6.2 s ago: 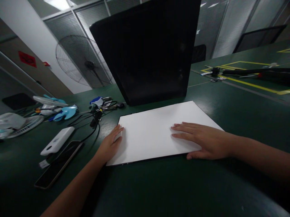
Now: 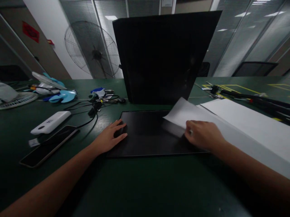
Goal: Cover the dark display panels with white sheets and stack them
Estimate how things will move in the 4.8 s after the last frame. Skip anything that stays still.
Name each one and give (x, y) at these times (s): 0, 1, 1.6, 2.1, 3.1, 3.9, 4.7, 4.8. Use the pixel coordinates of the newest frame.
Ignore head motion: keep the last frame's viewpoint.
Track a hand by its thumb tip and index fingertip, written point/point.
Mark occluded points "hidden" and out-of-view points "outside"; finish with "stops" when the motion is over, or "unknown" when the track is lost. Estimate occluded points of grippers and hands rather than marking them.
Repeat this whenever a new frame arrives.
opaque white sheet: (254, 124) (254, 124) (254, 124) (254, 124) (253, 122) (172, 131) (159, 131) (159, 131)
translucent white sheet: (224, 134) (161, 129) (161, 131) (158, 130) (158, 130) (158, 130) hidden hidden
translucent white sheet: hidden hidden hidden hidden hidden (243, 121) (256, 124) (254, 121)
right hand: (188, 130)/(190, 131) (200, 119)/(207, 127) (203, 119)/(207, 122) (208, 117)/(210, 117) (218, 116)/(224, 120) (168, 161)/(155, 154) (223, 116)/(225, 118) (226, 115)/(226, 116)

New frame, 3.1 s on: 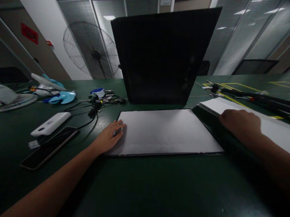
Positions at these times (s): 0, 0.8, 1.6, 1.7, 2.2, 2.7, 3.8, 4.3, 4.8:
opaque white sheet: (256, 121) (173, 131) (160, 131) (160, 131) (160, 131) (160, 131) hidden hidden hidden
translucent white sheet: hidden (246, 121) (259, 123) (257, 120) (200, 135) (163, 132) (160, 130) (160, 130) hidden
translucent white sheet: hidden hidden hidden (247, 120) (247, 120) (247, 120) (245, 117) (243, 129) (173, 134)
left hand: (123, 132)/(126, 125) (128, 135)/(125, 124) (127, 136)/(127, 126) (126, 136)/(127, 127) (123, 131)/(125, 124) (125, 136)/(126, 123) (125, 131)/(125, 125) (126, 131)/(125, 125) (127, 133)/(124, 124)
right hand: (220, 115)/(225, 119) (169, 162)/(156, 155) (225, 115)/(226, 117) (228, 114)/(227, 115) (172, 146)/(169, 140) (185, 126)/(190, 113) (220, 117)/(225, 116) (201, 119)/(207, 120) (165, 169)/(155, 147)

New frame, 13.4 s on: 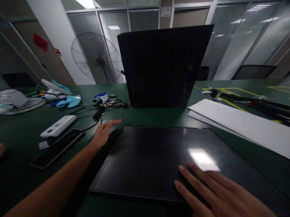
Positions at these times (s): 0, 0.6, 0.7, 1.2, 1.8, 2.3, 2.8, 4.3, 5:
translucent white sheet: hidden hidden hidden hidden hidden hidden (243, 122) (159, 135) (159, 136)
translucent white sheet: (249, 122) (249, 122) (227, 115) (232, 115) (184, 139) (166, 136) (160, 136) (160, 136) hidden
left hand: (116, 120)/(122, 123) (127, 138)/(127, 126) (128, 137)/(127, 126) (128, 134)/(122, 125) (128, 134)/(124, 124) (122, 134)/(127, 126) (125, 133)/(126, 126) (123, 132)/(124, 124) (125, 131)/(123, 125)

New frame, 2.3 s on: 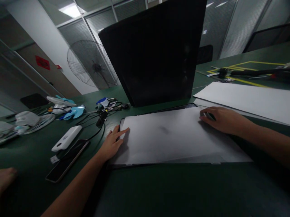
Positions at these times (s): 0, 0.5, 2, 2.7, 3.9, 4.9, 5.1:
opaque white sheet: hidden (262, 102) (262, 102) (264, 100) (171, 130) (164, 132) (164, 133)
translucent white sheet: (222, 107) (222, 107) (222, 107) (222, 107) (222, 107) (222, 107) (258, 102)
translucent white sheet: hidden (265, 102) (163, 133) (163, 134) (163, 134) hidden hidden
left hand: (123, 139)/(128, 129) (126, 137)/(127, 129) (124, 136)/(124, 127) (126, 135)/(124, 128) (129, 138)/(125, 128) (122, 135)/(123, 127) (121, 134)/(123, 127)
right hand: (200, 117)/(201, 113) (216, 106)/(217, 98) (196, 119)/(199, 112) (227, 105)/(233, 98) (185, 157)/(170, 152) (208, 112)/(208, 104) (221, 107)/(220, 103)

